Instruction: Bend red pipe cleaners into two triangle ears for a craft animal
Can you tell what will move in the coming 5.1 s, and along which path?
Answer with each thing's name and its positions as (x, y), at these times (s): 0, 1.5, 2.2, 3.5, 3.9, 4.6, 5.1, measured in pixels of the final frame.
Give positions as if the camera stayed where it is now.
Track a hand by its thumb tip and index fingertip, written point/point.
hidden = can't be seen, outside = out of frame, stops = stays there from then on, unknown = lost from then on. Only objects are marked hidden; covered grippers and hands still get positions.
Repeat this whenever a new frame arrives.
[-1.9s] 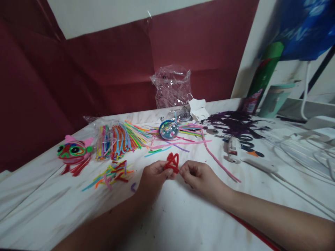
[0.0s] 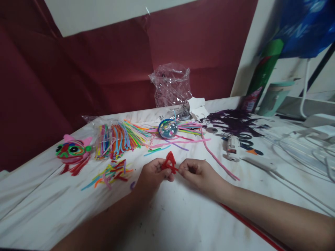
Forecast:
red pipe cleaner with a triangle end: (171, 166) (175, 166) (175, 167) (175, 174) (169, 167) (174, 170) (173, 167)
left hand: (172, 170)/(171, 167) (173, 171)/(170, 170) (173, 169)/(173, 172) (177, 184)/(173, 171) (171, 175)/(164, 162) (177, 183)/(170, 166) (176, 178)/(168, 163)
right hand: (180, 171)/(183, 177) (183, 172)/(185, 178) (181, 175)/(181, 179) (181, 178)/(179, 183) (184, 164)/(183, 169) (175, 175)/(178, 179) (182, 177)/(183, 175)

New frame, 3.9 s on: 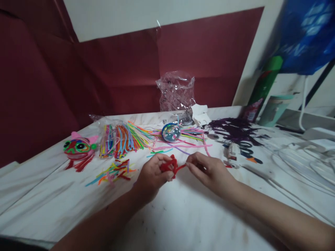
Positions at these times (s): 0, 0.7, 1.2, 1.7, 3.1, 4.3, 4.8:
red pipe cleaner with a triangle end: (173, 168) (177, 171) (177, 168) (178, 174) (176, 169) (180, 167) (179, 166)
left hand: (175, 175)/(169, 163) (181, 183)/(174, 167) (179, 178)/(172, 164) (175, 179)/(173, 167) (182, 175)/(168, 150) (179, 170)/(179, 177) (178, 170)/(180, 173)
right hand: (187, 166)/(186, 171) (179, 175)/(181, 180) (185, 178)/(186, 176) (184, 179)/(185, 178) (183, 172)/(185, 169) (184, 172)/(184, 173) (184, 172)/(182, 174)

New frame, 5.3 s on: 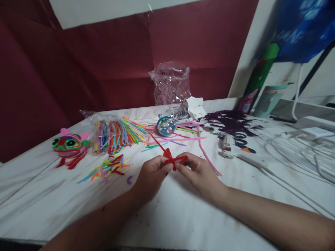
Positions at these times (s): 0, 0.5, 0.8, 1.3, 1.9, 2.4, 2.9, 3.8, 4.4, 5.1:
red pipe cleaner with a triangle end: (173, 160) (173, 160) (174, 160) (172, 161) (174, 162) (173, 161) (174, 162) (173, 161) (172, 161) (174, 171)
left hand: (172, 165)/(172, 168) (172, 166)/(171, 165) (173, 167)/(170, 162) (171, 166)/(171, 169) (174, 168)/(174, 167) (174, 168)/(173, 165) (175, 166)/(173, 168) (172, 163)/(169, 164) (170, 163)/(171, 167) (170, 174)/(172, 180)
right hand: (176, 165)/(175, 167) (176, 166)/(175, 165) (176, 167)/(175, 166) (175, 166)/(176, 165) (177, 166)/(176, 168) (177, 165)/(177, 162) (176, 167)/(176, 164) (174, 167)/(171, 177) (173, 167)/(171, 176) (178, 162)/(177, 165)

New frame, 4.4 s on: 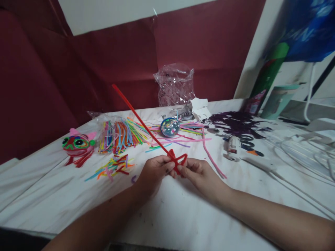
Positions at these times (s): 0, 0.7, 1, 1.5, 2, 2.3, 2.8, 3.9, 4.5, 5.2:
red pipe cleaner with a triangle end: (176, 161) (178, 172) (181, 173) (180, 175) (180, 174) (174, 171) (176, 167) (176, 165) (175, 166) (176, 161)
left hand: (174, 163)/(175, 167) (174, 174)/(176, 180) (178, 177)/(179, 184) (182, 179)/(180, 181) (177, 174)/(175, 179) (167, 166)/(170, 170) (168, 166)/(171, 168) (173, 162)/(173, 166) (172, 165)/(170, 170) (176, 168)/(174, 169)
right hand: (177, 167)/(175, 176) (182, 162)/(181, 166) (181, 166)/(183, 170) (178, 166)/(181, 169) (178, 172)/(176, 177) (180, 169)/(176, 174) (173, 172)/(181, 185) (174, 168)/(179, 173) (173, 172)/(179, 178) (177, 164)/(182, 171)

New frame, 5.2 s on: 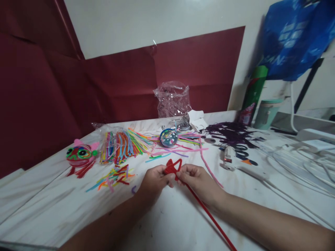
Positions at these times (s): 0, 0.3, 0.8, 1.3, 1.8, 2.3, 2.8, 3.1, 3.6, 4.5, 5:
red pipe cleaner with a triangle end: (174, 170) (174, 171) (172, 171) (173, 174) (174, 174) (177, 179) (177, 179) (177, 180) (176, 179) (176, 178) (172, 182)
left hand: (175, 176)/(173, 178) (174, 175)/(172, 178) (172, 173)/(169, 178) (173, 179)/(171, 182) (173, 181)/(172, 181) (174, 186)/(172, 189) (178, 186)/(178, 191) (176, 186)/(174, 192) (175, 186)/(172, 193) (171, 180)/(170, 189) (170, 174)/(166, 185)
right hand: (175, 172)/(180, 180) (174, 175)/(178, 182) (176, 180)/(178, 186) (182, 173)/(179, 177) (185, 168)/(180, 167) (177, 172)/(181, 181) (176, 175)/(180, 181) (177, 177)/(180, 182) (178, 182)/(180, 179) (180, 179)/(177, 182) (179, 185)/(174, 189)

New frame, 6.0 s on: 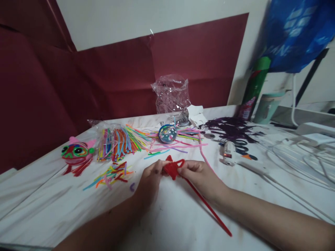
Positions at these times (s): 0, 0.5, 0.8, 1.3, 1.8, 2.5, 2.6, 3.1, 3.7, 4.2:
left hand: (163, 163)/(171, 169) (169, 169)/(171, 172) (171, 171)/(172, 173) (169, 167)/(169, 172) (172, 171)/(170, 175) (171, 172)/(170, 178) (170, 172)/(170, 179) (172, 175)/(173, 183) (170, 176)/(167, 159) (171, 175)/(169, 156)
right hand: (176, 170)/(180, 178) (175, 173)/(178, 183) (176, 174)/(175, 182) (174, 171)/(178, 182) (178, 175)/(179, 181) (181, 168)/(179, 169) (181, 169)/(178, 173) (178, 178)/(176, 186) (176, 178)/(175, 187) (177, 175)/(177, 183)

